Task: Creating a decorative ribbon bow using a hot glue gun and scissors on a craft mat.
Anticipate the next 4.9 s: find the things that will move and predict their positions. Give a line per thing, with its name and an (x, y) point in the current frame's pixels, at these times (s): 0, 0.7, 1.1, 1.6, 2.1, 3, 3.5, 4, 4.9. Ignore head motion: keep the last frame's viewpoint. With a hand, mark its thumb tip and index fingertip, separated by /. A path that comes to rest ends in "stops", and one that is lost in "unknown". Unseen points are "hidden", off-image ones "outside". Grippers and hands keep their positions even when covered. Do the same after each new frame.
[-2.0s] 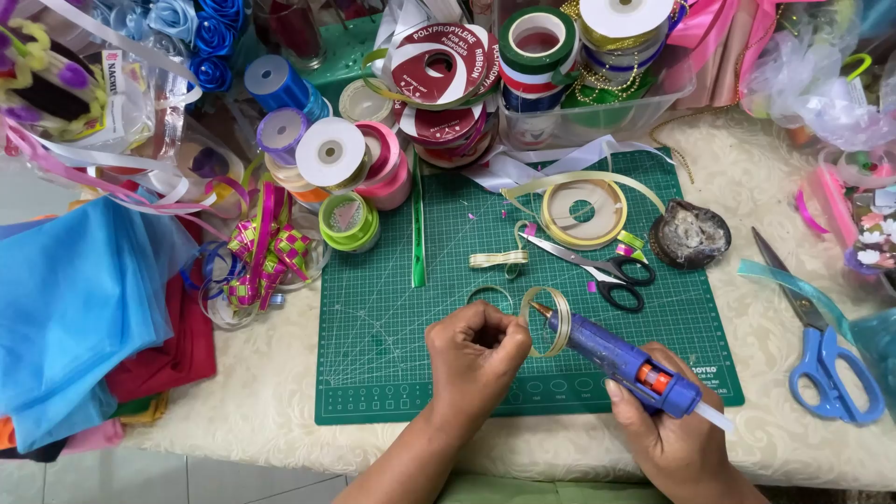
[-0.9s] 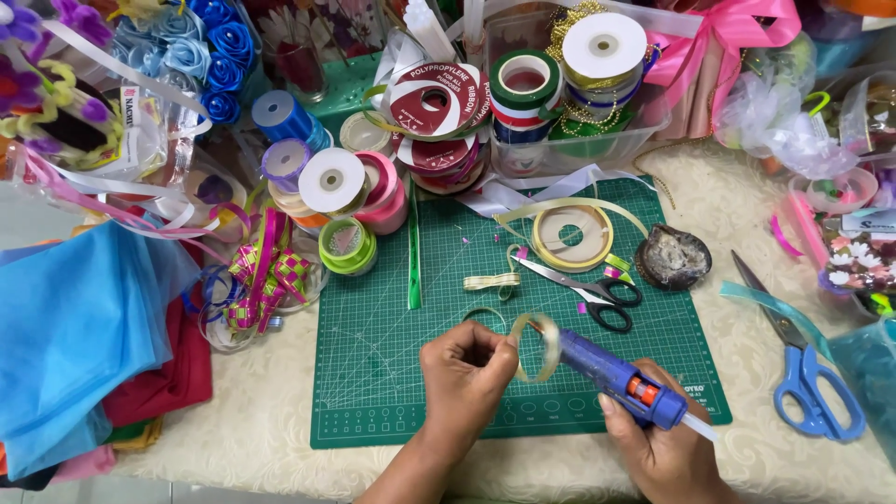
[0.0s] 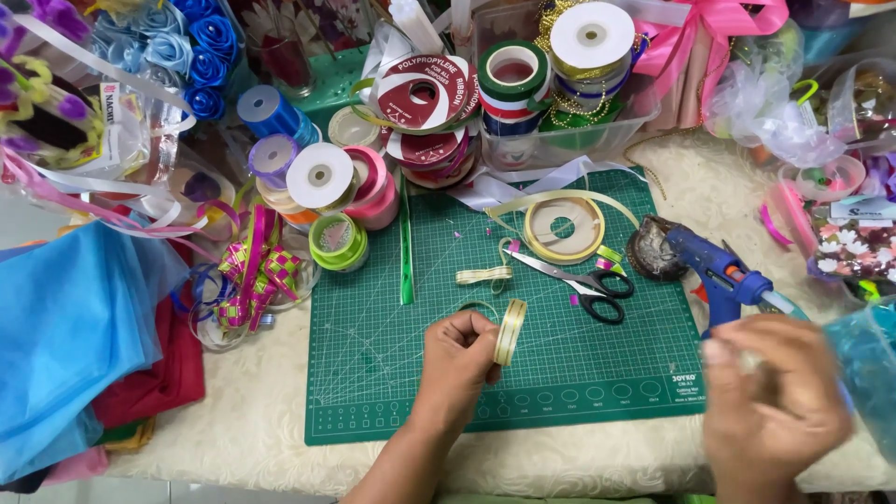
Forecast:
gold ribbon loop: (510, 333) (540, 331) (544, 333) (546, 338) (546, 346) (488, 298) (464, 251) (455, 262) (455, 262)
gold ribbon loop: (476, 312) (476, 312) (476, 312) (476, 312) (476, 312) (476, 312) (478, 335) (523, 329) (488, 318)
left hand: (495, 335)/(496, 349) (518, 333)/(518, 323) (525, 344)/(533, 336) (528, 351)/(539, 344) (532, 360)/(543, 355) (483, 310)/(486, 315) (471, 254)/(442, 256) (496, 335)/(495, 323) (475, 317)/(480, 327)
right hand: (713, 335)/(723, 341) (550, 354)/(557, 348) (544, 338)/(555, 340) (541, 343)/(553, 342) (538, 348)/(555, 348) (539, 326)/(538, 303) (499, 365)/(498, 363) (532, 363)/(544, 349) (695, 309)/(708, 316)

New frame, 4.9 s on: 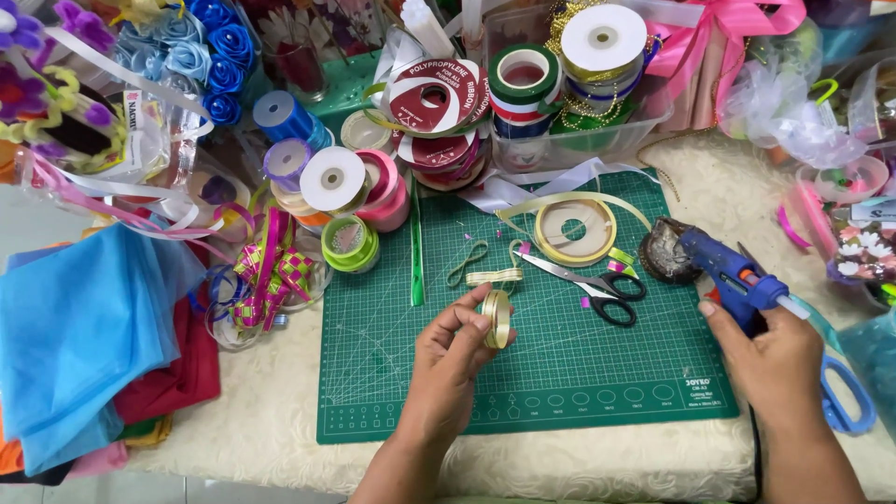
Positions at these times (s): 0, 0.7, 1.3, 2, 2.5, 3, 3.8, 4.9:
blue hot glue gun: (731, 274) (633, 373) (597, 374) (589, 372) (585, 371) (589, 372) (590, 372) (739, 279)
left hand: (483, 318)/(488, 328) (492, 328)/(493, 343) (495, 331)/(499, 337) (493, 331)/(500, 340) (492, 331)/(496, 340) (495, 330)/(501, 339) (499, 332)/(506, 342) (483, 314)/(486, 328)
right hand: (708, 309)/(721, 317) (627, 400)/(626, 371) (592, 402)/(601, 376) (584, 399)/(595, 380) (583, 399)/(596, 379) (586, 398)/(598, 383) (587, 399)/(600, 384) (725, 299)/(747, 330)

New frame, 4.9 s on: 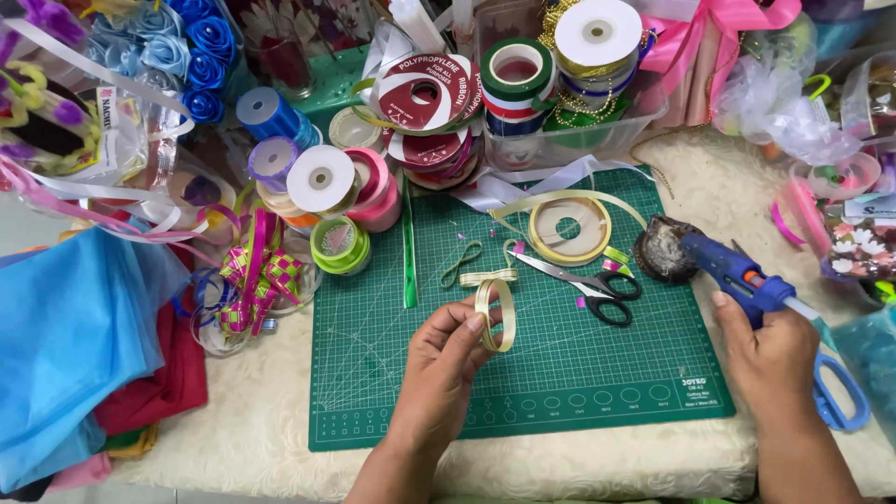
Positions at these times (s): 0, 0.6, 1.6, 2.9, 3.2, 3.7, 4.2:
gold ribbon loop: (494, 315) (515, 322) (532, 325) (527, 324) (528, 326) (518, 329) (495, 332)
left hand: (478, 317)/(482, 332) (509, 335)/(517, 331) (519, 338)/(496, 301) (527, 343)/(505, 309) (522, 338)/(500, 306) (511, 333)/(482, 293) (491, 332)/(450, 288)
right hand: (720, 297)/(743, 327) (554, 371)/(554, 351) (545, 328)/(546, 328) (532, 324)/(540, 324) (533, 324)/(549, 318) (523, 332)/(528, 335) (514, 336)/(510, 326)

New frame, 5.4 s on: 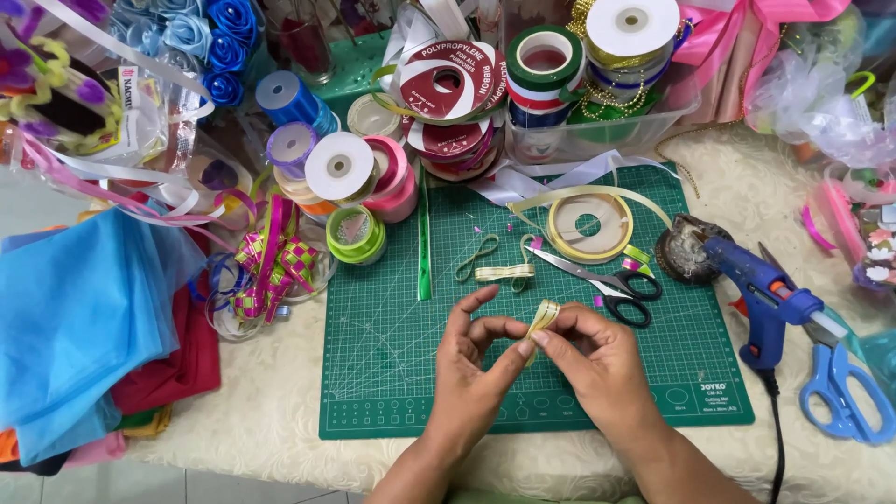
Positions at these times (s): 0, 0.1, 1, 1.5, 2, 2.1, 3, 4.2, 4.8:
blue hot glue gun: (760, 287) (760, 287) (754, 284) (688, 392) (607, 382) (604, 380) (601, 377) (600, 383) (753, 267)
gold ribbon loop: (539, 330) (537, 327) (509, 311) (510, 311) (518, 307) (519, 306) (522, 311) (519, 314) (464, 290)
left hand: (529, 342)/(496, 290) (540, 351)/(523, 312) (506, 323)/(508, 319) (504, 318)/(508, 318) (507, 320)/(509, 322) (508, 319)/(510, 320) (510, 326)/(511, 326) (504, 328)/(508, 330) (453, 307)/(459, 305)
right hand: (536, 336)/(541, 339) (537, 331)/(535, 328) (726, 313)/(741, 303) (668, 412)/(668, 379) (594, 400)/(602, 370) (592, 399)/(599, 371) (588, 395)/(596, 381) (590, 401)/(595, 392) (742, 290)/(767, 318)

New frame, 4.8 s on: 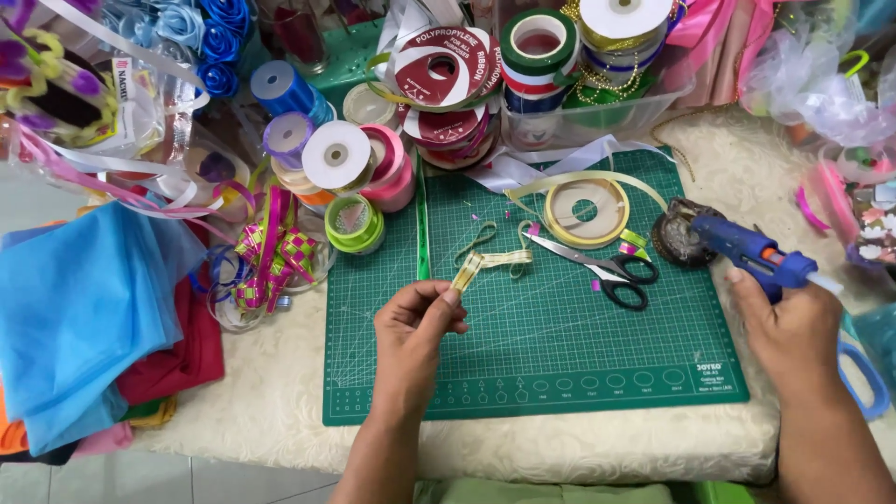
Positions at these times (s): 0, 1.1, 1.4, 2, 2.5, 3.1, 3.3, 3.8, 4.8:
gold ribbon loop: (463, 277) (453, 188) (491, 210) (521, 231) (538, 233) (540, 231) (541, 232) stops
gold figure-eight ribbon piece: (522, 246) (513, 251) (547, 222) (524, 242) (522, 237) (529, 238) (531, 239) (530, 241) (523, 246)
flattened gold striped ribbon piece: (505, 258) (475, 245) (508, 251) stops
left hand: (453, 294)/(459, 293) (451, 204)/(455, 203) (485, 226)/(489, 227) (516, 239)/(517, 237) (521, 250)/(524, 248) (529, 251)/(530, 250) (533, 253)/(534, 254) (531, 258)/(534, 262) (539, 254)/(535, 261)
right hand: (738, 275)/(763, 302) (510, 255)/(515, 251) (549, 243)/(563, 251) (533, 250)/(537, 243) (538, 250)/(559, 233) (541, 249)/(560, 217) (542, 251)/(562, 216) (540, 255)/(562, 217) (544, 259)/(555, 218)

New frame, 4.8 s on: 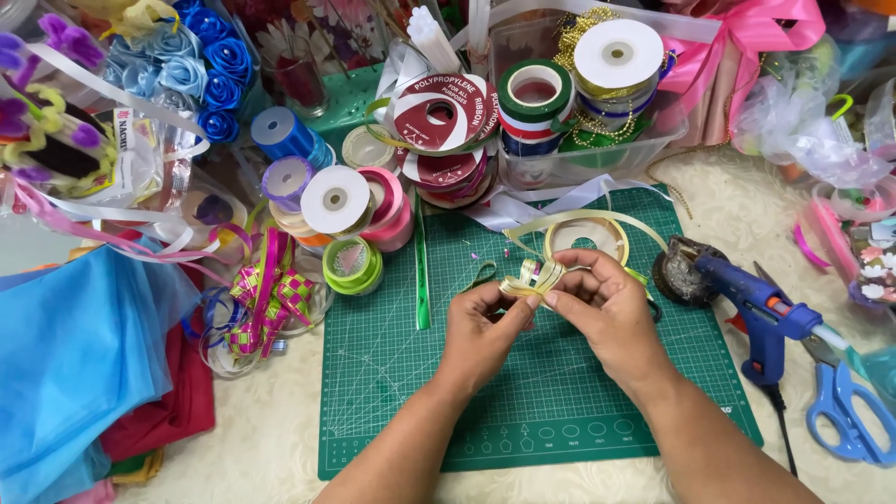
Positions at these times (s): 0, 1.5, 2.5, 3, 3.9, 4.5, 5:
blue hot glue gun: (757, 307) (757, 307) (757, 307) (784, 312) (609, 348) stops
gold ribbon loop: (542, 280) (535, 281) (521, 278) (529, 279) (535, 286) stops
left hand: (541, 296)/(538, 303) (538, 300)/(535, 305) (513, 286)/(512, 300) (519, 291)/(517, 306) (526, 299)/(523, 312) stops
right hand: (547, 299)/(556, 258) (539, 292)/(562, 262) (819, 391)/(868, 379) (761, 321)/(750, 322) (606, 369)/(620, 367) stops

